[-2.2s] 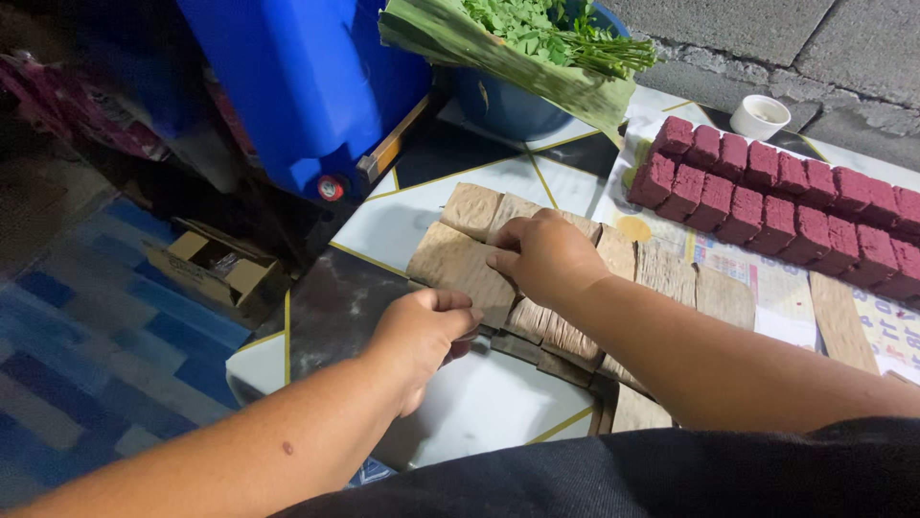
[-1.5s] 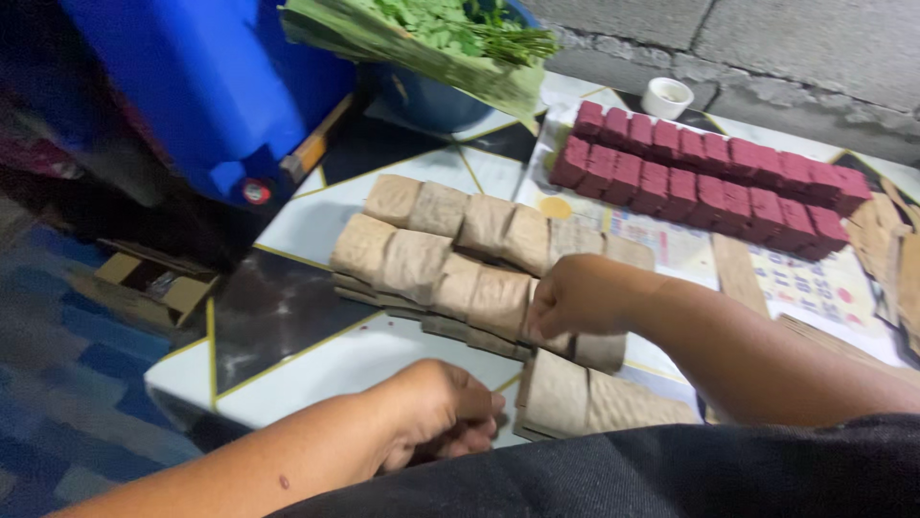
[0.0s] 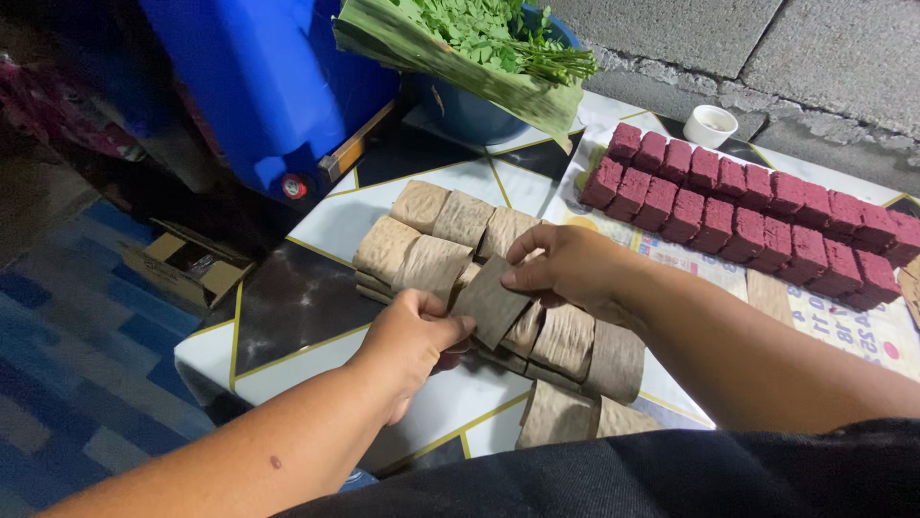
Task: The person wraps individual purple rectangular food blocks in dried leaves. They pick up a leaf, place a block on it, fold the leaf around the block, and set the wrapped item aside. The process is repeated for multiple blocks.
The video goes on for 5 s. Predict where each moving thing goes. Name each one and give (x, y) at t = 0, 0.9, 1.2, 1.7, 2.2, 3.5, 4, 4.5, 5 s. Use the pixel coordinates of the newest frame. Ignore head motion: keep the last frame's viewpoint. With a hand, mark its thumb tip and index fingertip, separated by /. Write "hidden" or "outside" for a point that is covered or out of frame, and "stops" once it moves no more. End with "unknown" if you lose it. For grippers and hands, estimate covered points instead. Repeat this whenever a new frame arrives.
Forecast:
leaf-wrapped block, smooth gray: (492, 301) (470, 296) (470, 294) (479, 282) stops
leaf-wrapped block, gray-brown: (558, 417) (558, 417) (558, 417) (558, 417) (557, 432) (505, 372) (530, 317) (530, 305) (526, 308)
left hand: (473, 322)/(452, 316) (471, 331)/(467, 329) (475, 326)/(473, 324) (493, 369)/(494, 370) (523, 457)/(526, 455) (482, 385)/(479, 380) (507, 335)/(495, 316) (523, 339)/(515, 328) (521, 340)/(522, 328)
right hand: (506, 280)/(510, 266) (486, 279)/(491, 265) (484, 276)/(485, 265) (522, 316)/(523, 311) (570, 428)/(578, 407) (513, 355)/(513, 329) (538, 294)/(532, 285) (534, 285)/(539, 281) (532, 290)/(547, 277)

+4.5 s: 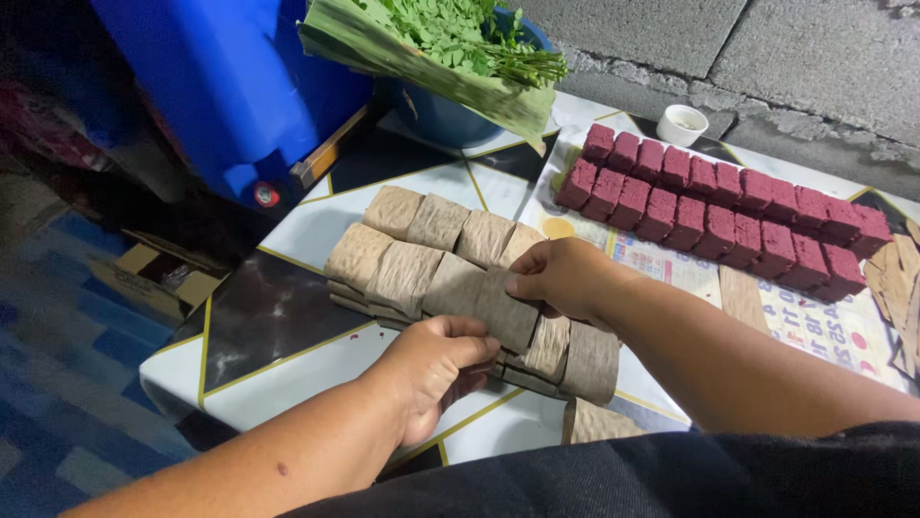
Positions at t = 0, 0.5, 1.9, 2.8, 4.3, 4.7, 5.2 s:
leaf-wrapped block, tan wrinkled: (601, 424) (601, 424) (596, 457) (582, 370) (565, 329) (572, 331) (580, 329)
left hand: (496, 343)/(490, 332) (495, 344)/(497, 331) (564, 454)/(558, 468) (549, 381)/(535, 356) (519, 345)/(540, 326) (545, 390)/(547, 365) (564, 468)/(531, 452)
right hand: (508, 288)/(513, 283) (506, 293)/(521, 279) (600, 421)/(601, 407) (596, 337)/(587, 338) (557, 371)/(555, 299) (585, 337)/(597, 321) (601, 426)/(605, 408)

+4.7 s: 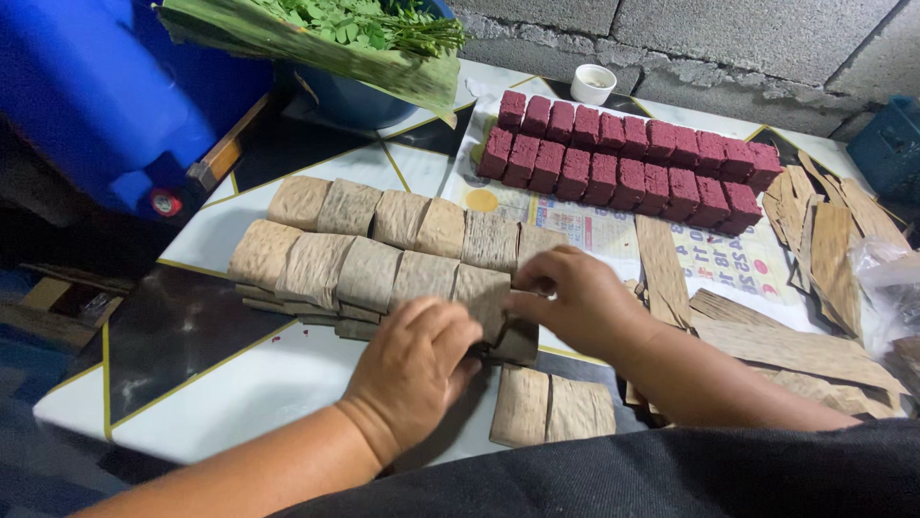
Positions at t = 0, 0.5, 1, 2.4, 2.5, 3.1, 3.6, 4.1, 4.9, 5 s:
leaf-wrapped block, light beige: (520, 406) (521, 404) (499, 407) (526, 311) (522, 313) (528, 308) stops
leaf-wrapped block, beige: (581, 410) (581, 410) (581, 410) (581, 410) (581, 410) (581, 410) (575, 429) (577, 429) (617, 378) (622, 374)
left hand: (473, 364)/(472, 338) (505, 436)/(475, 426) (482, 409)/(465, 409) (484, 356)/(511, 302) (482, 352)/(513, 306) (491, 352)/(513, 316) (528, 426)/(536, 381) (555, 449)/(563, 438) (584, 419)/(616, 394) (590, 418)/(623, 389)
right hand: (509, 305)/(523, 288) (538, 389)/(544, 371) (523, 406)/(548, 404) (533, 301)/(539, 299) (532, 304)/(542, 303) (556, 316)/(574, 310) (580, 398)/(576, 353) (572, 407)/(587, 400) (616, 346)/(610, 339) (626, 341)/(619, 334)

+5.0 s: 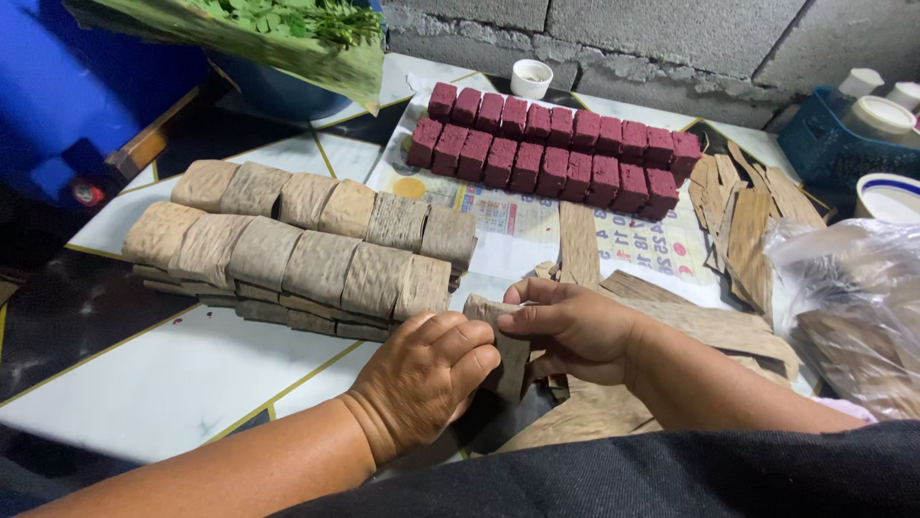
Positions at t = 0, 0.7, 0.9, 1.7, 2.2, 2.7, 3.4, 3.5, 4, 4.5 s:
leaf-wrapped block, beige: (497, 345) (484, 318) (474, 320) (477, 316) (472, 313) stops
left hand: (469, 389)/(493, 359) (405, 353)/(414, 318) (390, 362)/(396, 322) (377, 350)/(374, 307) (317, 346)/(312, 303) (330, 348)/(328, 313) (390, 366)/(426, 305) (387, 367)/(428, 303) (369, 358)/(428, 301) (378, 352)/(433, 290)
right hand: (504, 314)/(504, 310) (496, 296)/(495, 290) (481, 298)/(480, 290) (487, 364)/(473, 272) (474, 353)/(473, 278) (494, 319)/(506, 261) (497, 335)/(519, 268) (499, 330)/(517, 258) (509, 333)/(532, 276) (508, 335)/(530, 284)

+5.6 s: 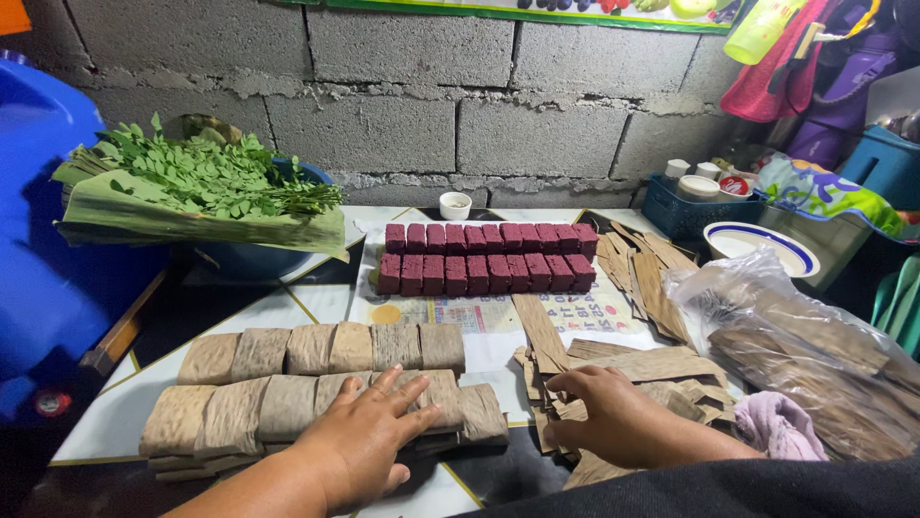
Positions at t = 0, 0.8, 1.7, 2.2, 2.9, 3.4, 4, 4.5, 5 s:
dried leaf strip: (540, 337) (540, 337) (520, 352) (510, 371) (522, 380) (523, 357) (512, 334) (500, 312) (494, 318)
purple food block: (581, 270) (581, 270) (581, 270) (581, 270) (586, 269) (567, 274) (532, 300) (517, 306) (513, 329)
left hand: (402, 482)/(437, 410) (464, 438)/(475, 405) (511, 325)/(529, 349) (521, 362)/(528, 355) (533, 370)/(539, 353) (506, 305)/(541, 322) (459, 267)/(519, 288) (470, 267)/(528, 303) (525, 334)/(517, 315)
right hand: (552, 434)/(551, 386) (566, 396)/(553, 351) (573, 347)/(569, 342) (589, 299)/(587, 255) (591, 295)/(580, 249) (572, 308)/(554, 252) (581, 389)/(535, 267) (542, 338)/(543, 317) (519, 291)/(505, 257)

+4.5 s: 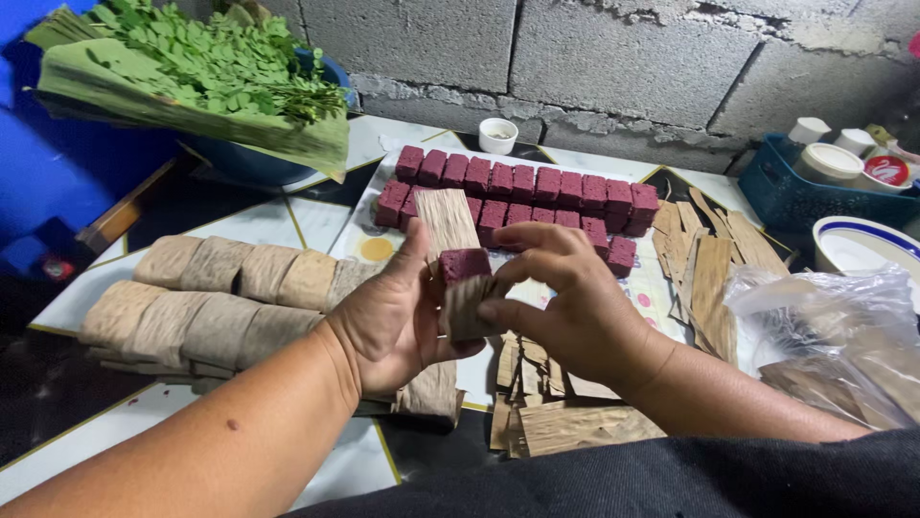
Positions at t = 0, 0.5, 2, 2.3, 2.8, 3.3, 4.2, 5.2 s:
dried leaf strip: (460, 273) (445, 281) (216, 377) (125, 424) (130, 424) (122, 408) (104, 406) (104, 406)
purple food block: (464, 273) (452, 300) (218, 380) (127, 426) (133, 426) (125, 410) stops
left hand: (413, 216)/(491, 271) (452, 312)/(466, 284) (190, 394)/(197, 393) (134, 428)/(137, 441) (136, 436)/(142, 443) (127, 419)/(137, 429) (257, 358)/(239, 336) (457, 340)/(448, 327)
right hand: (488, 317)/(496, 293) (468, 257)/(483, 209) (226, 344)/(241, 317) (143, 447)/(122, 418) (154, 471)/(126, 440) (151, 460)/(117, 431) (275, 405)/(247, 378) (600, 387)/(602, 389)

